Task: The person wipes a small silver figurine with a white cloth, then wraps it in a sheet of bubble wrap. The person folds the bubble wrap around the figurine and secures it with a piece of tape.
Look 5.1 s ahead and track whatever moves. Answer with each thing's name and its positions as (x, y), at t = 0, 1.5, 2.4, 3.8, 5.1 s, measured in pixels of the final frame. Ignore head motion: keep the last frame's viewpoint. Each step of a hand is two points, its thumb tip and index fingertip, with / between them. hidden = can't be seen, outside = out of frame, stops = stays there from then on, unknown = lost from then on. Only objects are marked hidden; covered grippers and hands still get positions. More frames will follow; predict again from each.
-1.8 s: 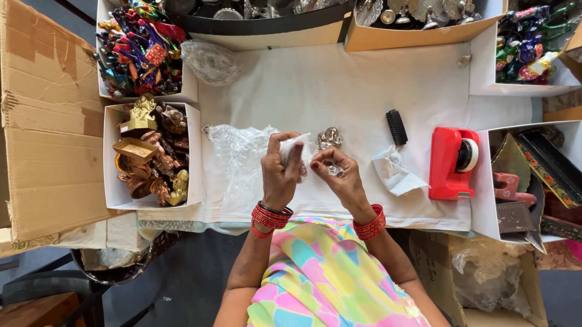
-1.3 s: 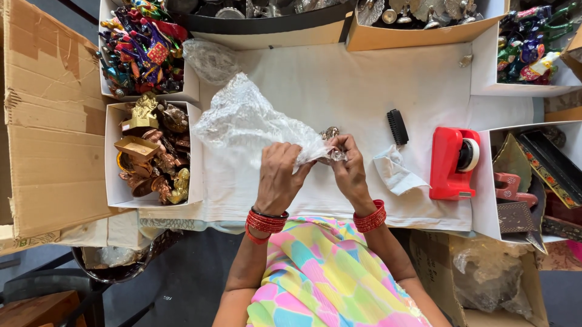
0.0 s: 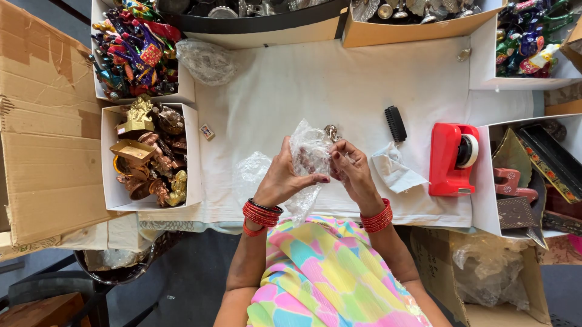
clear bubble wrap sheet: (291, 163) (259, 152) (268, 162) (231, 152) (239, 142)
small crumpled scrap of clear tape: (344, 158) (343, 153) (368, 137) (365, 156) (364, 167)
left hand: (328, 178)/(303, 143) (323, 156)/(321, 153) (282, 144)/(279, 144) (281, 138)/(268, 128) (301, 145)/(293, 129)
right hand: (337, 154)/(333, 155) (345, 152)/(339, 142) (358, 128)/(358, 128) (374, 141)/(372, 146) (361, 170)/(364, 155)

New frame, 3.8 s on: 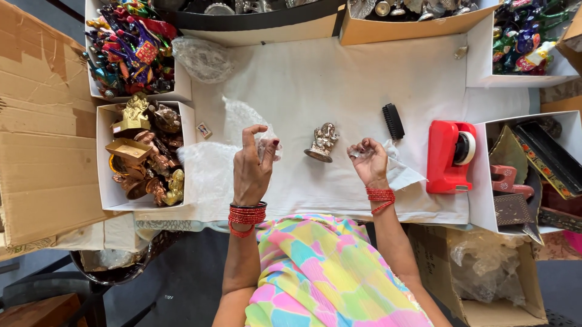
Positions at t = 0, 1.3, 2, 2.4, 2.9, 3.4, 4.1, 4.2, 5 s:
clear bubble wrap sheet: (226, 153) (235, 143) (235, 135) (234, 139) (236, 150) (247, 146) (269, 129) (280, 125) (287, 115)
small crumpled scrap of clear tape: (361, 154) (360, 166) (361, 167) (356, 163) hidden hidden hidden hidden hidden
left hand: (276, 139)/(263, 129) (297, 145)/(289, 129) (296, 147)/(289, 133) (296, 147)/(289, 134) (299, 146)/(292, 134) (302, 147)/(296, 136) (309, 144)/(308, 117) (308, 135)/(308, 112) (316, 149)/(326, 131)
right hand: (370, 139)/(368, 144) (358, 168)/(361, 154) (364, 154)/(355, 147) (363, 156)/(358, 140) (362, 163)/(362, 153) (364, 161)/(368, 160) (388, 216)/(381, 210) (394, 240)/(386, 245) (381, 218)/(374, 212)

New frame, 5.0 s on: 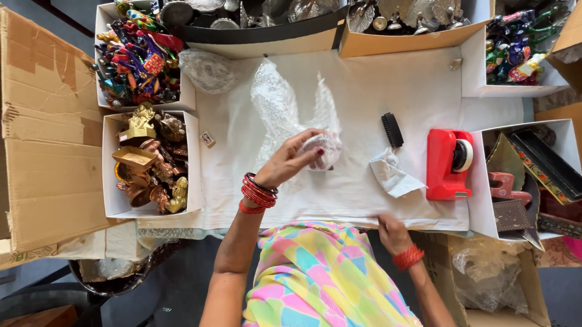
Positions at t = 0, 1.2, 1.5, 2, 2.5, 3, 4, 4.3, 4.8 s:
clear bubble wrap sheet: (289, 118) (292, 142) (292, 124) (272, 157) (272, 159) (273, 138) (271, 122) (270, 125) (224, 95)
left hand: (318, 150)/(327, 134) (317, 146)/(320, 157) (319, 147)/(319, 156) (323, 164)/(313, 154) (316, 166)/(311, 160) (319, 163)/(317, 155) (309, 144)/(308, 150) (292, 111)/(292, 116) (258, 89)/(269, 86)
right hand: (381, 222)/(374, 216) (328, 160)/(333, 153) (329, 158)/(331, 154) (329, 157)/(330, 153) (332, 152)/(334, 151) (343, 150)/(333, 153) (366, 130)/(359, 130) (396, 113)/(392, 113) (399, 119)/(395, 118)

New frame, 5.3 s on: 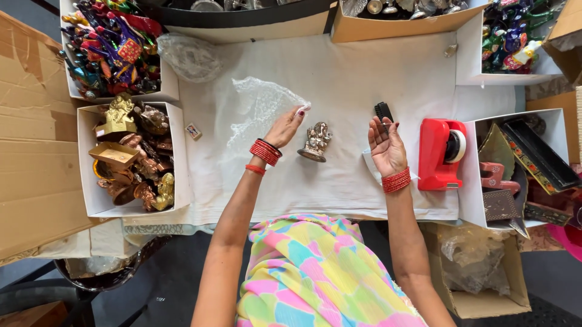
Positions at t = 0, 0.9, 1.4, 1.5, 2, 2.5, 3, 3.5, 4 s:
clear bubble wrap sheet: (259, 109) (308, 108) (296, 101) (292, 98) (273, 76) (282, 86) (281, 133) (285, 122) (245, 95)
left hand: (301, 113)/(304, 106) (279, 82)/(302, 75) (276, 73)/(295, 71) (275, 70)/(296, 68) (305, 69)/(307, 64) (329, 87)/(301, 65) (331, 117)/(328, 104) (293, 79)/(299, 89) (316, 111)/(314, 99)
right hand: (397, 123)/(386, 119) (376, 149)/(381, 151) (355, 124)/(350, 124) (362, 110)/(355, 110) (365, 96)/(353, 117) (343, 96)/(355, 107) (354, 107)/(364, 105) (349, 115)/(364, 113) (327, 127)/(353, 108)

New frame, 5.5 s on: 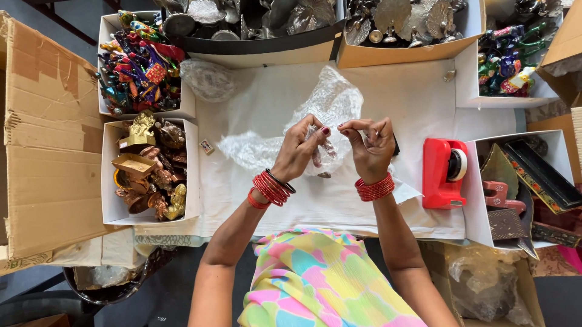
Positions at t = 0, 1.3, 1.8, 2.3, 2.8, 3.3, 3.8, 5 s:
clear bubble wrap sheet: (307, 123) (269, 131) (309, 125) (292, 121) (294, 122) (287, 135) (280, 146) (230, 86)
left hand: (326, 128)/(323, 135) (331, 155)/(330, 151) (330, 145)/(327, 155) (337, 150)/(335, 152) (338, 149)/(337, 151) (337, 146)/(332, 151) (336, 127)/(333, 136) (305, 111)/(299, 103)
right hand: (347, 128)/(371, 134) (356, 141)/(380, 152) (358, 156)/(386, 178) (365, 151)/(384, 162) (346, 156)/(382, 158) (350, 154)/(373, 161) (346, 150)/(370, 160) (378, 136)/(387, 130)

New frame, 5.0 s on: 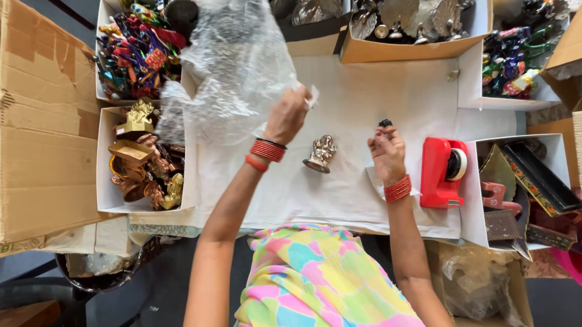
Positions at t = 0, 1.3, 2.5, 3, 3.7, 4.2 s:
clear bubble wrap sheet: (235, 77) (275, 98) (258, 119) (290, 126) (263, 136) (246, 138)
left hand: (310, 107)/(305, 98) (298, 100)/(312, 101) (314, 138)/(309, 121) (330, 195)/(307, 146) (309, 161)/(308, 151) (313, 167)/(317, 161)
right hand: (383, 135)/(392, 129) (346, 123)/(343, 108) (324, 151)/(315, 142) (342, 158)/(323, 153) (335, 162)/(331, 160) (327, 163)/(328, 157)

